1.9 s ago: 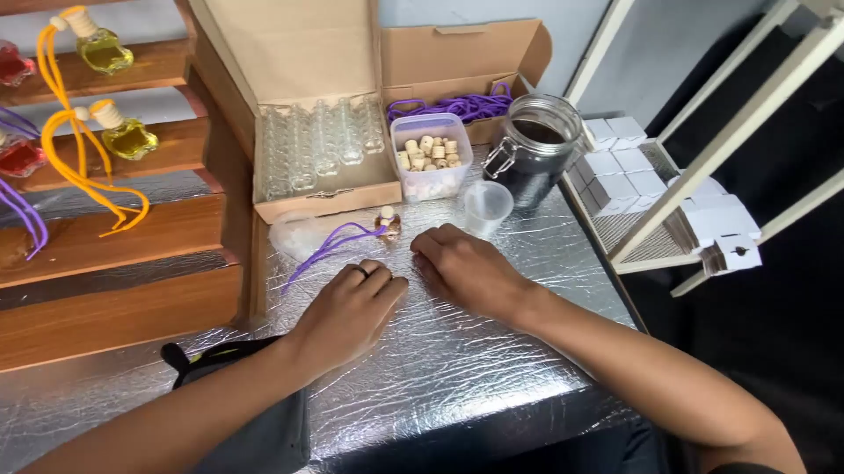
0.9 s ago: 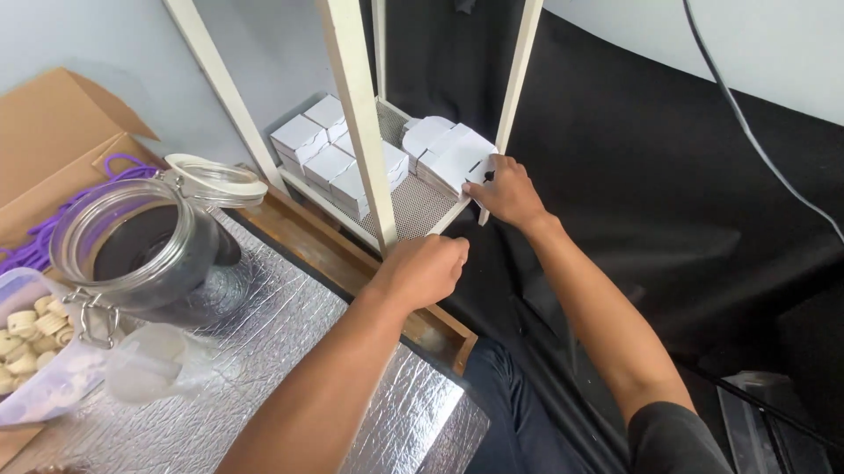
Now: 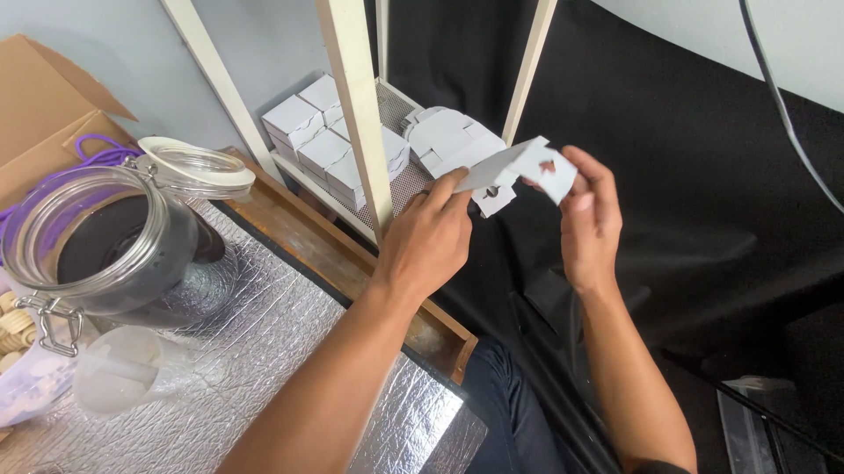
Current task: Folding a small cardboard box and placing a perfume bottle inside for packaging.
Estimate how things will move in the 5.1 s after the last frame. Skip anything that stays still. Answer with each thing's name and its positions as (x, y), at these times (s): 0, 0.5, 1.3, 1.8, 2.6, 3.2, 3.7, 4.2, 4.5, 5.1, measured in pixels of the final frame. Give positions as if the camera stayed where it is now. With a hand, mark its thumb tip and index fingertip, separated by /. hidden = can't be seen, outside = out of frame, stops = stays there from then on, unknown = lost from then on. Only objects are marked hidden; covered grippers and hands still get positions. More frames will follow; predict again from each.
small white folding cardboard box: (512, 166) (443, 152) (489, 175) (478, 225) outside outside outside outside outside outside
left hand: (458, 208)/(468, 191) (421, 192)/(442, 168) (448, 203)/(469, 209) (432, 284)/(400, 260) outside outside outside outside outside outside
right hand: (581, 192)/(570, 152) (478, 193)/(488, 156) (550, 128)/(521, 130) (546, 193)/(553, 167) outside outside outside outside outside outside

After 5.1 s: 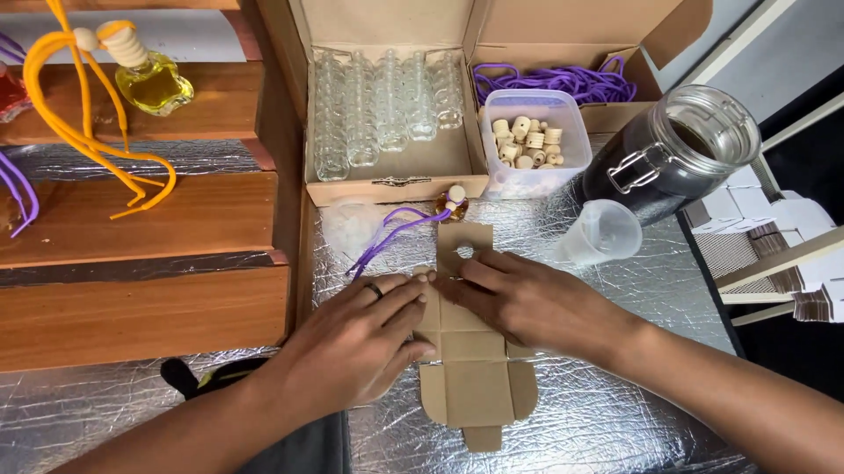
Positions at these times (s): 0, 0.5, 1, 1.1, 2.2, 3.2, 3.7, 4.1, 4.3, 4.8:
small white folding cardboard box: (471, 334) (468, 335) (476, 337) (473, 342) (464, 348) (466, 349) (471, 345) (474, 347) stops
left hand: (435, 351)/(424, 308) (430, 354)/(419, 309) (402, 320)/(432, 299) (412, 326)/(435, 305) (433, 346)/(428, 274) (440, 354)/(450, 327) (441, 352)/(447, 330) (443, 354)/(476, 325) (444, 354)/(488, 326) (451, 354)/(442, 299)
right hand: (478, 308)/(439, 276) (477, 316)/(449, 284) (489, 340)/(460, 303) (485, 344)/(457, 305) (479, 360)/(457, 326) (488, 358)/(463, 321) (539, 329)/(521, 321) (537, 330)/(525, 321) (530, 338)/(516, 322) (515, 376)/(502, 320)

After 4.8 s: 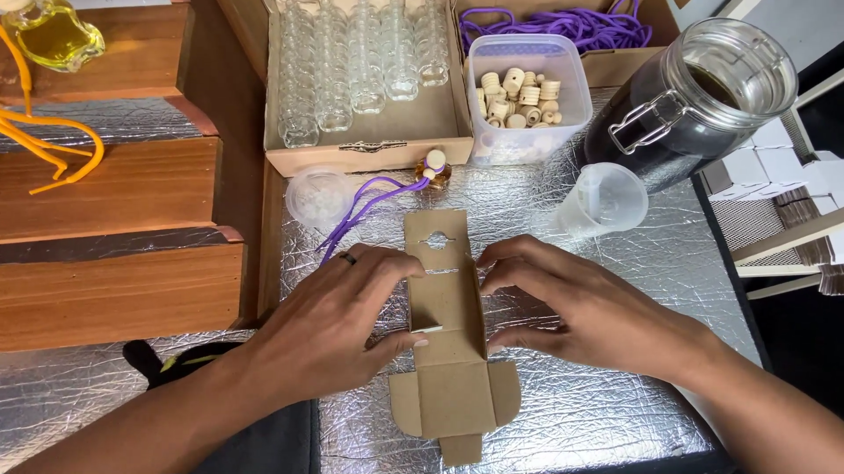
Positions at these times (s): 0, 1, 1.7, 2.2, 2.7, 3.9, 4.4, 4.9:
small white folding cardboard box: (447, 336) (444, 325) (445, 322) (445, 324) (443, 319) (441, 325) (441, 328) (440, 341)
left hand: (424, 337)/(417, 277) (411, 331)/(410, 232) (413, 329)/(415, 257) (416, 328)/(417, 254) (415, 322)/(417, 250) (411, 329)/(413, 256) (411, 327)/(425, 302) (410, 344)/(427, 295)
right hand: (493, 360)/(479, 300) (482, 339)/(474, 249) (474, 332)/(472, 255) (481, 332)/(474, 258) (485, 339)/(473, 250) (482, 333)/(477, 251) (488, 323)/(451, 296) (476, 351)/(453, 292)

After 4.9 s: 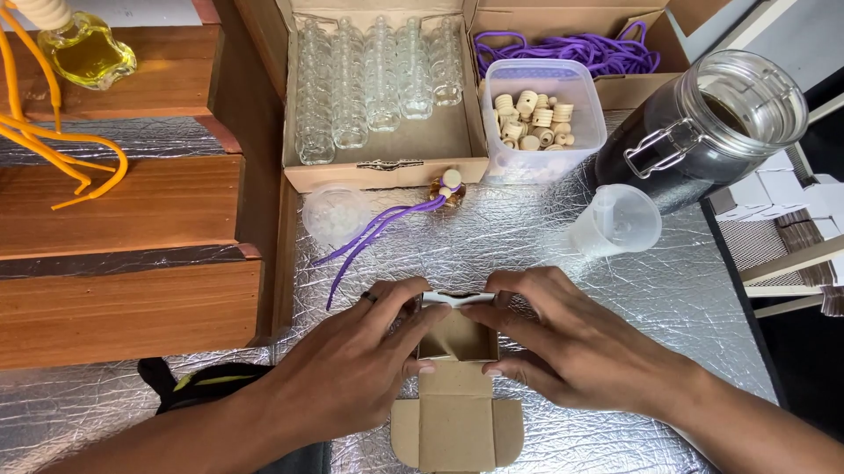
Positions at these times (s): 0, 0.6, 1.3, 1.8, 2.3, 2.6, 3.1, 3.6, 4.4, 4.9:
small white folding cardboard box: (456, 362) (493, 394) (485, 368) (474, 361) (487, 280) (464, 278) (466, 270) (461, 263) (459, 276) (451, 279)
left hand: (424, 365)/(443, 316) (438, 385)/(455, 306) (450, 400)/(452, 273) (448, 410)/(444, 289) (436, 371)/(404, 252) (437, 402)/(402, 302) (421, 344)/(366, 327) (423, 320)/(440, 272) (419, 302)/(416, 255) (405, 278)/(410, 268)
right hand: (494, 374)/(470, 313) (487, 421)/(465, 323) (473, 432)/(453, 319) outside/(447, 391) (497, 335)/(523, 315) (520, 321)/(513, 307) (521, 328)/(534, 297) (513, 293)/(495, 256) (511, 289)/(510, 238) (501, 325)/(484, 245)

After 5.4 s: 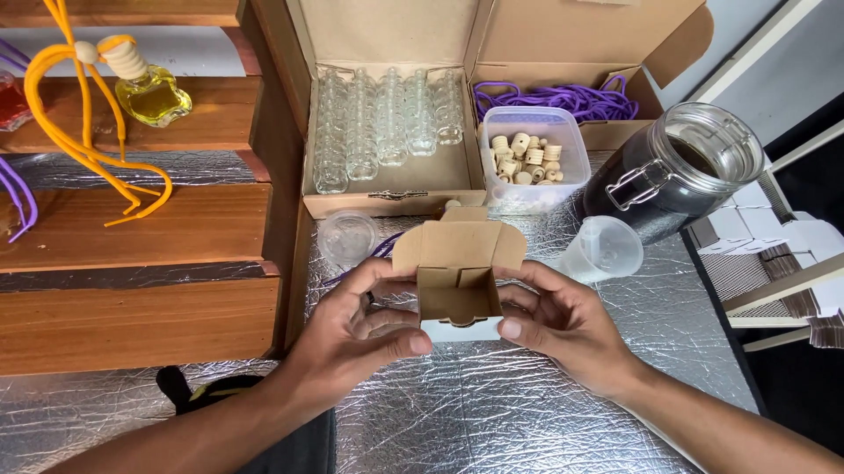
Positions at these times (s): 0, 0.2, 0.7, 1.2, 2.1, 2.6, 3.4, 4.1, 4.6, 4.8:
small white folding cardboard box: (459, 283) (458, 280) (461, 278) (460, 283) (455, 328) (460, 320) (463, 331) (439, 263) (446, 281) (446, 276)
amber perfume bottle with purple cord: (451, 208) (451, 208) (451, 208) (451, 208) (451, 208) (451, 208) (450, 221) (509, 360) (464, 311) (445, 315)
left hand: (423, 346)/(419, 279) (429, 338)/(420, 270) (433, 343)/(413, 274) (425, 348)/(386, 277) (423, 378)/(401, 299) (422, 392)/(447, 294) (431, 405)/(418, 318) (422, 342)/(409, 239) (421, 363)/(423, 260) (420, 365)/(423, 258)
right hand: (504, 328)/(488, 268) (502, 327)/(494, 259) (509, 329)/(505, 271) (508, 337)/(512, 268) (507, 327)/(501, 311) (528, 304)/(513, 268) (446, 265)/(427, 214) (540, 400)/(512, 361) (490, 330)/(484, 297) (469, 333)/(464, 295)

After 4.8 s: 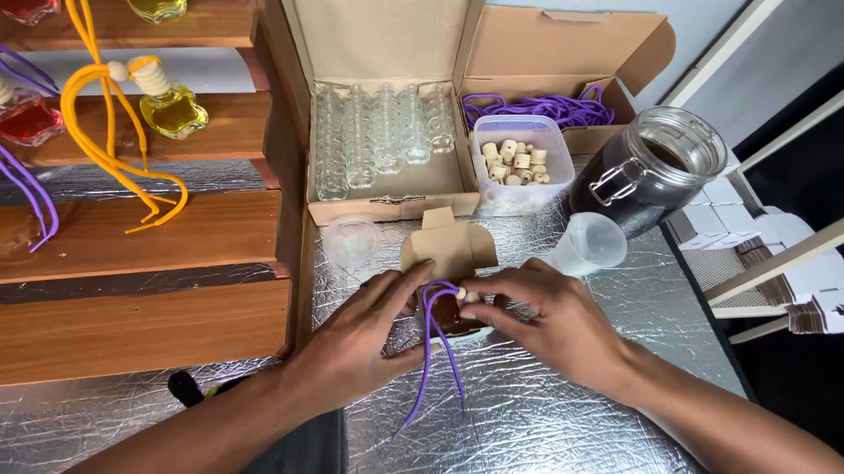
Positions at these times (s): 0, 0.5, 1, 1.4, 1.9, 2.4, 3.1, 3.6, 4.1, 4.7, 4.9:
left hand: (428, 360)/(427, 258) (430, 353)/(447, 271) (426, 354)/(458, 312) (434, 351)/(449, 300) (435, 351)/(451, 306) (432, 349)/(442, 305) (431, 351)/(448, 306) (431, 347)/(444, 305) (437, 341)/(433, 300) (439, 344)/(425, 313) (436, 344)/(432, 308)
right hand: (474, 325)/(468, 289) (468, 321)/(460, 296) (459, 362)/(411, 385) (442, 366)/(440, 367) (513, 335)/(507, 322) (486, 317)/(447, 304) (515, 320)/(485, 300) (531, 313)/(476, 303) (496, 332)/(465, 318) (473, 351)/(468, 324) (487, 354)/(472, 322)

